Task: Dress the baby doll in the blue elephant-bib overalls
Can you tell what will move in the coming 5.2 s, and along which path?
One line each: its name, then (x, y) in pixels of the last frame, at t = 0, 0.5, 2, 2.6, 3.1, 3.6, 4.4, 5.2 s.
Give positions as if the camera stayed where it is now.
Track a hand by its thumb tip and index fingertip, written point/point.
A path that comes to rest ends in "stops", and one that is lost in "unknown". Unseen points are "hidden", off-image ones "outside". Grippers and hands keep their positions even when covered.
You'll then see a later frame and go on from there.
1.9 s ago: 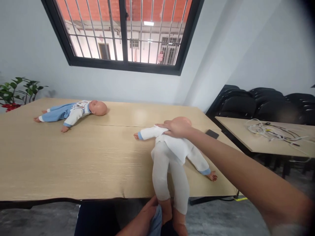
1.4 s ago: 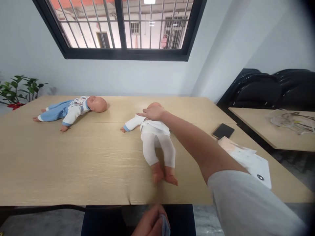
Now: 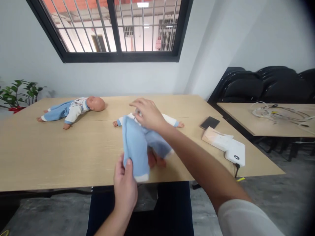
blue elephant-bib overalls: (140, 139) (139, 150) (154, 149) (154, 161) (153, 168) (152, 167) (153, 153) (153, 159)
left hand: (128, 158)/(125, 152) (134, 173)/(129, 165) (145, 145)/(136, 135) (142, 163)/(134, 150) unknown
right hand: (135, 112)/(130, 106) (165, 157)/(160, 152) (149, 122)/(151, 123) (157, 135)/(158, 139) (164, 153)/(165, 153) (159, 148)/(160, 146) (164, 130)/(166, 123) (163, 127)/(163, 119)

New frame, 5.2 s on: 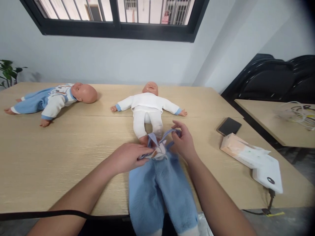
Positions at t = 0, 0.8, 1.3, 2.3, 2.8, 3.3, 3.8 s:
left hand: (149, 160)/(154, 154) (154, 144)/(149, 151) (149, 139)/(147, 142) (132, 147)/(136, 147) unknown
right hand: (173, 132)/(173, 121) (167, 133)/(169, 131) (166, 134)/(165, 128) (177, 136)/(176, 136) (172, 151)/(175, 142) (174, 142)/(173, 135) (176, 137)/(172, 138)

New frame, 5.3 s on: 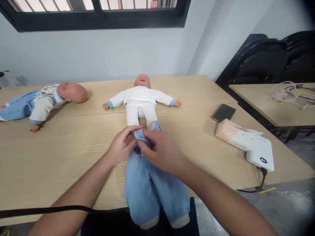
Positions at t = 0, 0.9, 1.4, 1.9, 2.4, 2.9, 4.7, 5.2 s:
blue elephant-bib overalls: (153, 176) (149, 178) (147, 180) (147, 178) (149, 173) (150, 173) (150, 174) (147, 168)
left hand: (139, 137)/(140, 127) (128, 127)/(130, 127) (137, 142)/(136, 126) (132, 130)/(133, 126) (129, 128)/(129, 126) (131, 127)/(131, 128) (133, 147)/(138, 145) (127, 142)/(135, 137)
right hand: (141, 142)/(147, 148) (138, 135)/(142, 143) (134, 135)/(135, 137) (135, 127)/(136, 133) (155, 130)/(155, 127) (163, 124)/(164, 126) (129, 134)/(134, 129) (133, 122)/(143, 125)

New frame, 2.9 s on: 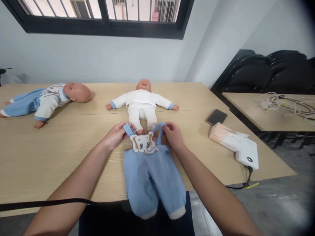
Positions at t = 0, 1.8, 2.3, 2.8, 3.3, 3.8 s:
blue elephant-bib overalls: (150, 168) (150, 168) (148, 163) (144, 165) stops
left hand: (134, 126)/(133, 127) (137, 143)/(141, 141) (131, 139)/(138, 135) (127, 135)/(136, 129) (134, 139)/(138, 125) (128, 140)/(130, 118)
right hand: (163, 125)/(164, 126) (131, 133)/(136, 128) (136, 121)/(145, 124) (132, 119)/(140, 123) (138, 115)/(139, 125) (133, 127)/(139, 131)

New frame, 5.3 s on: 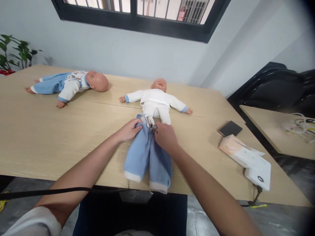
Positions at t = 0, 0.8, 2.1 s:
left hand: (144, 126)/(143, 127) (153, 121)/(153, 120) (142, 128)/(143, 122)
right hand: (156, 129)/(155, 127) (128, 174)/(131, 162) (159, 136)/(156, 132)

